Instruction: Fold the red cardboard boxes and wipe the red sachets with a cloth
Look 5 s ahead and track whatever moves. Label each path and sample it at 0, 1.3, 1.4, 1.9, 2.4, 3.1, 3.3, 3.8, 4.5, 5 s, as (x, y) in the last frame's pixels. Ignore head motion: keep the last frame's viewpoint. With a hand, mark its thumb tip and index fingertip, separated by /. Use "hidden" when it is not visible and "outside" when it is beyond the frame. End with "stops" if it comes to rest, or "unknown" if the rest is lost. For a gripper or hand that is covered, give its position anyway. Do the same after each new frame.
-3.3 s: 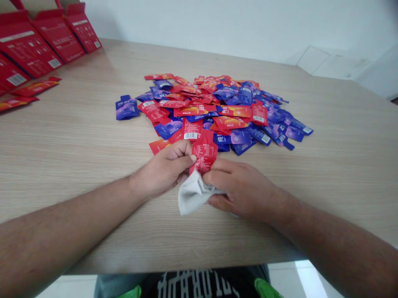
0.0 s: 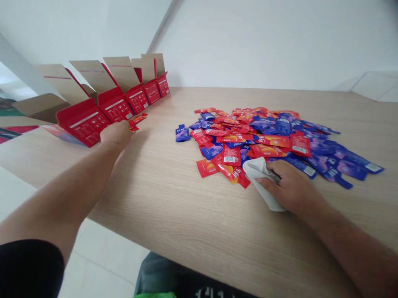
white cloth: (261, 178) (256, 172) (256, 172) (256, 174) (258, 183) (263, 175) (247, 190) (250, 178) (240, 190) (253, 174)
red sachet: (231, 154) hidden hidden (234, 141) (245, 177) (246, 183) stops
left hand: (145, 130)/(140, 133) (229, 157)/(225, 152) (226, 154)/(225, 151) (217, 151)/(216, 147) (241, 168)/(236, 173) (244, 180)/(232, 183) stops
right hand: (258, 176)/(262, 172) (255, 170)/(259, 168) (254, 170)/(259, 168) (255, 171)/(259, 169) (253, 176)/(251, 171) (262, 180)/(262, 176) (258, 190)/(253, 185) (257, 187)/(254, 182) (257, 189)/(250, 183) (258, 185)/(253, 177)

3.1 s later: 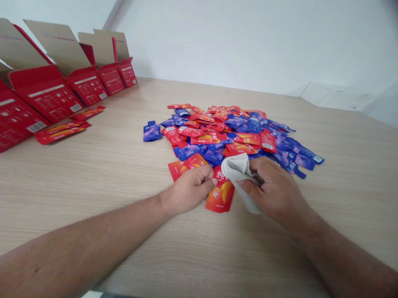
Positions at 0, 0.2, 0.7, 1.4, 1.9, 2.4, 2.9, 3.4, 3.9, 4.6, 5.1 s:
white cloth: (238, 175) (223, 193) (226, 180) (216, 193) (228, 175) (215, 197) (228, 175) (214, 197) (226, 177) (218, 189) (226, 179)
right hand: (237, 181)/(237, 176) (233, 191)/(229, 187) (233, 188)/(230, 184) (232, 190)/(225, 185) (234, 186)/(229, 179) (230, 192)/(226, 188) (232, 186)/(228, 180) (229, 193)/(224, 188) (232, 187)/(227, 182) (230, 192)/(225, 187) (233, 186)/(229, 182)

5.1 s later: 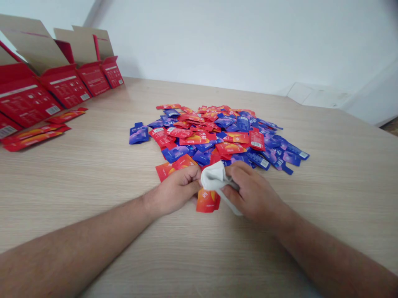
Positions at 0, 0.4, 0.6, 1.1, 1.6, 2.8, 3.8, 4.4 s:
red sachet: (210, 187) (210, 192) (210, 194) (210, 197) (209, 190) (208, 178) (208, 180) (209, 185)
right hand: (222, 187)/(219, 183) (223, 184)/(224, 179) (223, 184)/(222, 180) (223, 179)/(225, 175) (221, 184)/(222, 179) (218, 195)/(214, 188) (220, 191)/(218, 185) (222, 184)/(222, 178)

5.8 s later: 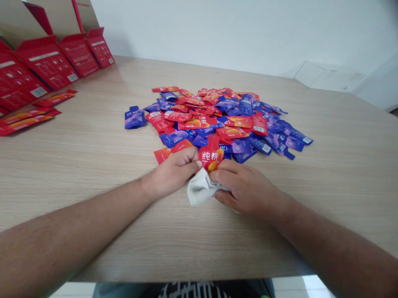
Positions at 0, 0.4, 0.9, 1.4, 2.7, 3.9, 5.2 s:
white cloth: (202, 188) (205, 177) (204, 181) (212, 169) (208, 177) (214, 170) (201, 192)
red sachet: (210, 166) (208, 164) (207, 163) (209, 165) (210, 166) (209, 177) (209, 163)
left hand: (208, 163)/(197, 167) (208, 163)/(197, 167) (206, 161)/(197, 166) (208, 163)/(196, 166) (208, 165)/(198, 169) (212, 173)/(204, 176) (208, 163)/(197, 167)
right hand: (217, 183)/(214, 178) (217, 183)/(213, 177) (216, 183)/(212, 176) (220, 175)/(218, 169) (219, 176)/(218, 170) (221, 168)/(223, 163) (215, 188)/(213, 183)

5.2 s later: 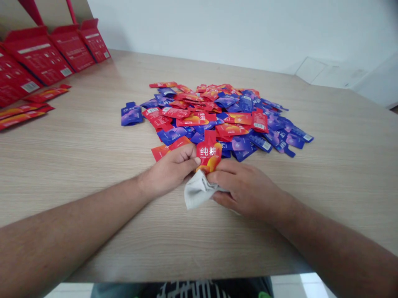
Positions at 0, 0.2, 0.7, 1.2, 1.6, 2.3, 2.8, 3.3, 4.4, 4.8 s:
white cloth: (200, 190) (207, 171) (221, 158) (219, 162) (214, 168) (219, 160) (216, 165) (208, 174) (213, 171) (203, 192)
red sachet: (208, 161) (207, 161) (209, 172) (208, 179) (208, 167) (209, 172) (209, 178) (207, 165) (209, 174) (210, 165)
left hand: (206, 161)/(195, 165) (206, 161)/(196, 165) (209, 170)/(199, 172) (210, 175)/(202, 177) (208, 167)/(199, 169) (209, 167)/(201, 170) (210, 176)/(205, 176) (208, 165)/(198, 167) (211, 173)/(207, 174) (207, 165)/(198, 168)
right hand: (213, 187)/(212, 181) (216, 180)/(215, 174) (222, 163)/(224, 157) (222, 160)/(225, 155) (219, 172)/(221, 167) (219, 169)/(223, 164) (220, 164)/(224, 159) (215, 182)/(218, 177) (218, 169)/(222, 164) (213, 193)/(215, 189)

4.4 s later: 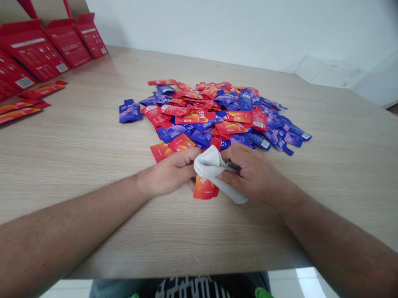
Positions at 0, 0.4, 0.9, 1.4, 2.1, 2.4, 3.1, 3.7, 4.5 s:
white cloth: (212, 168) (202, 189) (242, 137) (232, 162) (230, 159) (228, 164) (211, 164) (213, 160) (209, 168)
red sachet: (208, 171) (209, 163) (214, 174) (195, 172) (215, 172) (212, 174) (211, 173) (210, 171) (208, 163)
left hand: (210, 170)/(206, 171) (206, 162)/(197, 166) (211, 171)/(201, 173) (207, 166)/(207, 173) (213, 167)/(205, 169) (209, 169)/(201, 173) (211, 168)/(201, 169) (210, 167)/(199, 168) (206, 160)/(196, 161)
right hand: (217, 167)/(221, 162) (211, 190)/(214, 186) (238, 132)/(240, 130) (230, 158)/(222, 150) (222, 154)/(221, 148) (221, 154)/(223, 149) (223, 164)/(215, 155) (225, 163)/(217, 156) (220, 175)/(210, 172)

